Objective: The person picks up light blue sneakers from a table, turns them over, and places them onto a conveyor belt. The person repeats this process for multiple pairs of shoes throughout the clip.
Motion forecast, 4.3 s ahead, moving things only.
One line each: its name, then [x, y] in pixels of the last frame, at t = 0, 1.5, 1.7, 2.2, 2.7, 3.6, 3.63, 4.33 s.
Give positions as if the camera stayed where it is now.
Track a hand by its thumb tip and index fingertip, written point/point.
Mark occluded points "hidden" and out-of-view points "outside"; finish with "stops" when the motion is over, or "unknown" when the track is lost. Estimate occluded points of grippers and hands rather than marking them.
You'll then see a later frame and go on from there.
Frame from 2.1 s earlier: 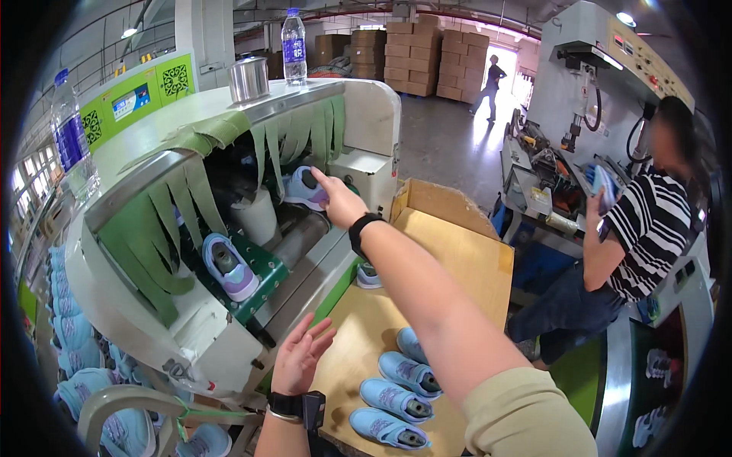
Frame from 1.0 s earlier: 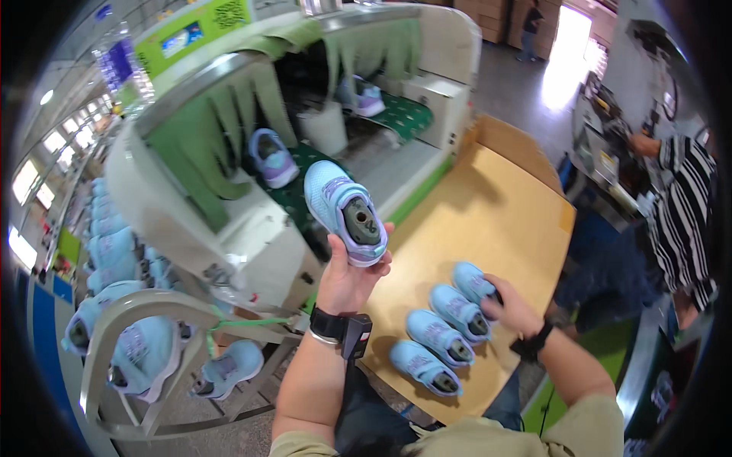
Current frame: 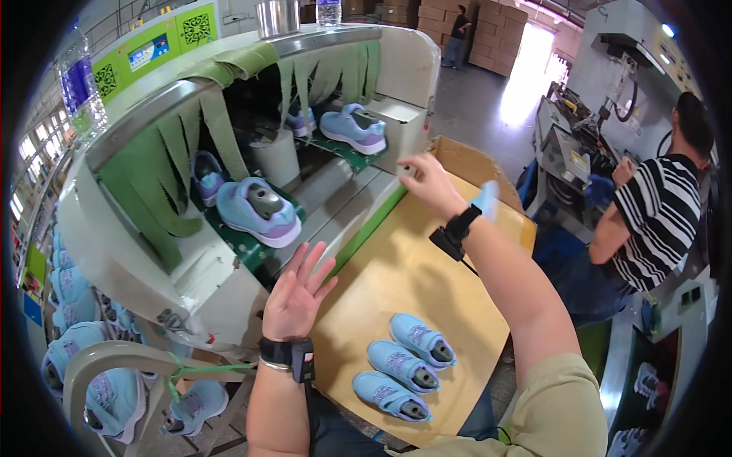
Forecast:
light blue sneaker: [486, 200] [431, 310] [430, 310] [433, 309] [432, 310] [432, 310] [432, 311] [436, 320]
left hand: [291, 271]/[309, 244] [347, 294]/[351, 288] [340, 296]/[345, 291] [336, 296]/[341, 291] [334, 296]/[340, 291] [334, 297]/[339, 292] [334, 297]/[339, 292] [338, 303]/[341, 298]
right hand: [411, 169]/[409, 152] [439, 329]/[447, 303] [434, 331]/[443, 303] [435, 329]/[446, 303] [434, 329]/[443, 303] [434, 329]/[444, 304] [433, 329]/[444, 304] [443, 268]/[444, 261]

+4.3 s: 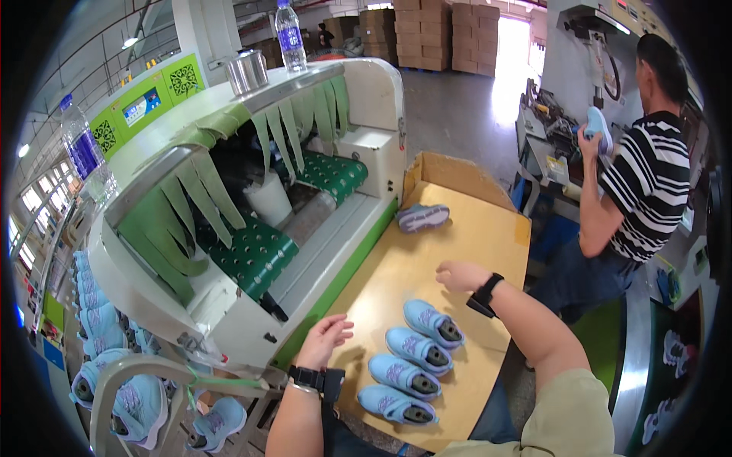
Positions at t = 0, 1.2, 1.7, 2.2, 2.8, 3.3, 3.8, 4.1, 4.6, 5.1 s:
light blue sneaker: [422, 217] [453, 282] [450, 305] [454, 311] [454, 311] [454, 311] [455, 290] [350, 140] [303, 159] [303, 159]
light blue sneaker: hidden hidden [544, 185] [544, 185] [389, 253] [326, 260] [256, 247] [233, 230] stops
left hand: [340, 323]/[344, 318] [341, 319]/[346, 314] [345, 318]/[350, 313] [344, 320]/[348, 315] [356, 315]/[367, 312] [287, 263]/[330, 247] [260, 264]/[289, 250] [287, 297]/[308, 284] [322, 308]/[333, 301] [323, 311]/[333, 304]
right hand: [438, 278]/[440, 271] [465, 299]/[453, 273] [456, 322]/[455, 295] [460, 316]/[453, 292] [393, 274]/[399, 237] [465, 311]/[469, 283] [462, 300]/[470, 272] [368, 161]/[380, 123] [348, 224]/[328, 189] [412, 344]/[393, 324]

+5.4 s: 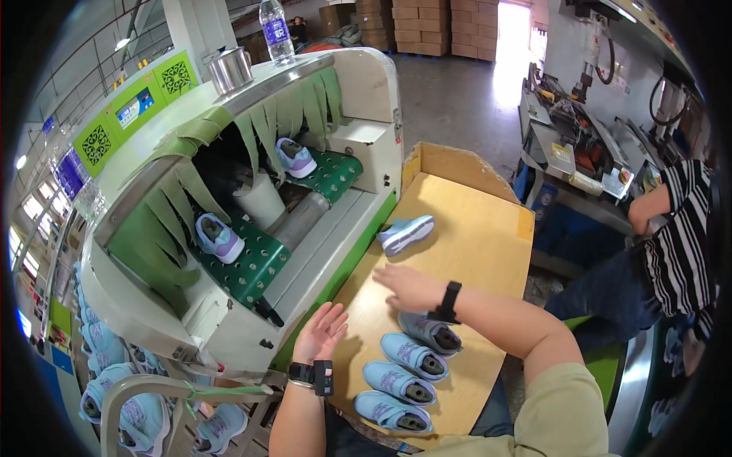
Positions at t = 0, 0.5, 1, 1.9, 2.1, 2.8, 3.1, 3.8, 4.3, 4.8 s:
light blue sneaker: [406, 234] [434, 254] [473, 274] [444, 304] [443, 304] stops
light blue sneaker: hidden hidden hidden hidden hidden [423, 269] [424, 259] [333, 324] [381, 330] [393, 340]
right hand: [390, 301]/[377, 277] [455, 258]/[446, 235] [477, 293]/[483, 263] [453, 324]/[456, 293] [452, 325]/[456, 294] [427, 265]/[422, 231] [437, 280]/[429, 250] [419, 367]/[420, 325] [400, 367]/[409, 319] [419, 361]/[419, 326]

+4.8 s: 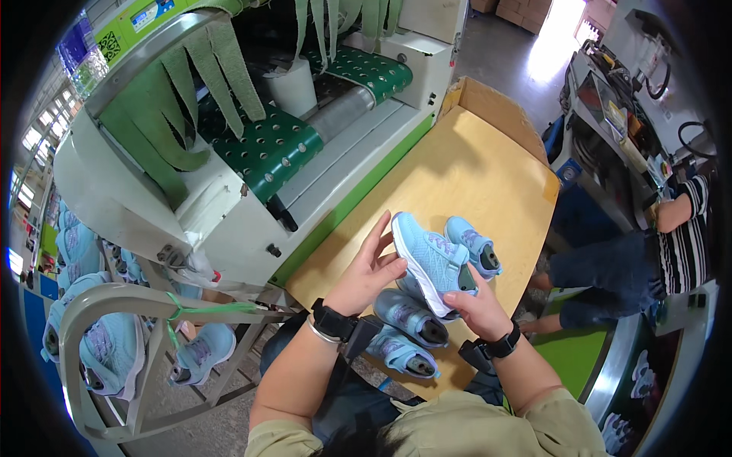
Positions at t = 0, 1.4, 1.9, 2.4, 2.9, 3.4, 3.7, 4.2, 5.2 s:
light blue sneaker: [432, 263] [459, 259] [512, 217] [512, 217] [510, 235] [470, 100] [357, 40] [287, 32] [287, 32]
light blue sneaker: hidden [451, 174] [451, 174] [404, 193] [327, 150] [237, 117] stops
light blue sneaker: hidden hidden hidden hidden hidden hidden [590, 144] [444, 175] [410, 215]
left hand: [407, 264]/[388, 215] [418, 286]/[402, 236] [379, 244]/[382, 237] [366, 236]/[383, 238] [284, 190]/[335, 168] [293, 189]/[318, 168] [342, 208]/[358, 195] [356, 225]/[355, 215] [335, 218]/[388, 213]
right hand: [446, 295]/[446, 257] [459, 285]/[479, 240] [503, 227]/[511, 198] [424, 200]/[412, 178] [503, 250]/[518, 225] [488, 142]/[504, 104] [384, 83]/[375, 50] [450, 185]/[457, 167] [465, 224]/[457, 189]

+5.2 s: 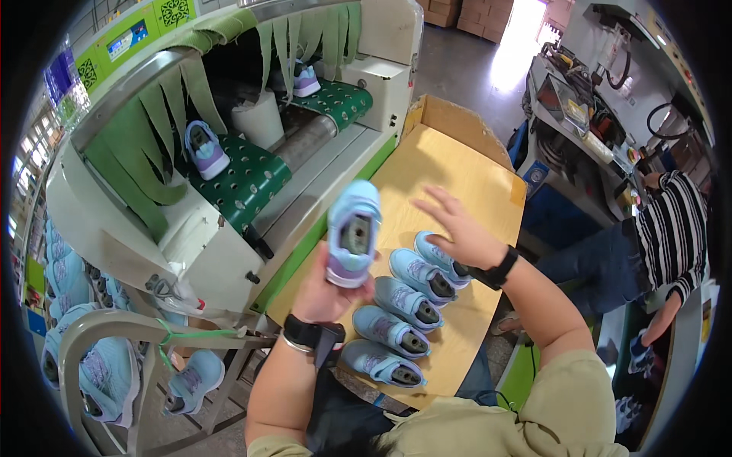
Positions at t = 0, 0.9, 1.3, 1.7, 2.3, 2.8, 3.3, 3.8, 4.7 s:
light blue sneaker: [441, 256] [302, 86] [264, 80] [264, 80] [264, 80] [264, 80] [264, 80] [264, 80] hidden
light blue sneaker: [353, 232] [172, 172] [162, 167] [162, 167] [162, 167] [162, 167] [162, 167] [162, 167] hidden
light blue sneaker: hidden hidden hidden [540, 196] [540, 196] [356, 228] [386, 238] [404, 266] [445, 270]
left hand: [307, 242]/[356, 234] [263, 218]/[280, 194] [307, 240]/[317, 233] [322, 250]/[331, 246] [327, 249]/[336, 245] [318, 244]/[330, 245] [377, 261]/[366, 228] [380, 270]/[381, 237] [365, 268]/[364, 254]
right hand: [432, 237]/[421, 204] [346, 116]/[341, 78] [448, 254]/[444, 237] [456, 320]/[460, 275] [438, 243]/[435, 213] [381, 236]/[372, 212] [389, 267]/[399, 224] [411, 300]/[423, 255] [447, 210]/[450, 189]

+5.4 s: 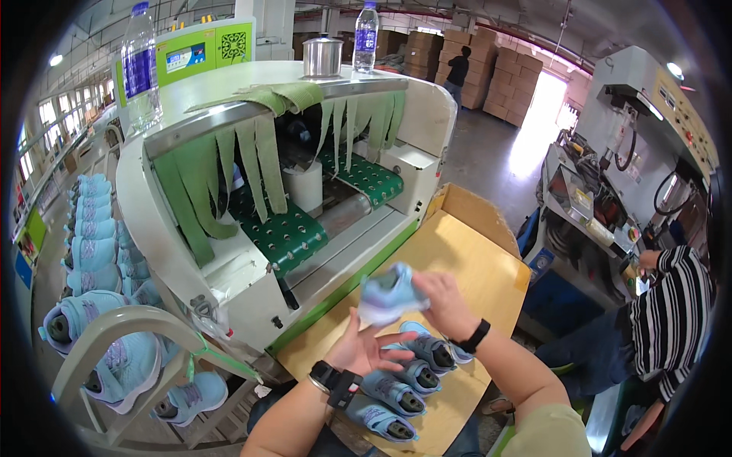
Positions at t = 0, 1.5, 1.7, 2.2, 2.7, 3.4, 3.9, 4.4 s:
light blue sneaker: [460, 352] [460, 352] [460, 352] [455, 328] [381, 152] [334, 158] stops
light blue sneaker: [392, 294] [369, 304] [355, 292] [283, 240] [296, 215] stops
light blue sneaker: hidden hidden hidden [512, 292] [486, 305] [450, 320] [377, 301] [315, 253]
left hand: [350, 306]/[396, 317] [369, 310]/[404, 308] [367, 308]/[387, 297] [304, 265]/[322, 253] [341, 289]/[356, 276] [343, 302]/[351, 298] [350, 305]/[389, 303] [313, 274]/[330, 260]
right hand: [419, 306]/[414, 276] [408, 303]/[394, 287] [405, 322]/[397, 295] [461, 352]/[473, 322] [395, 174]/[402, 142] [456, 344]/[464, 306] [440, 319]/[446, 293] [436, 366]/[449, 333]

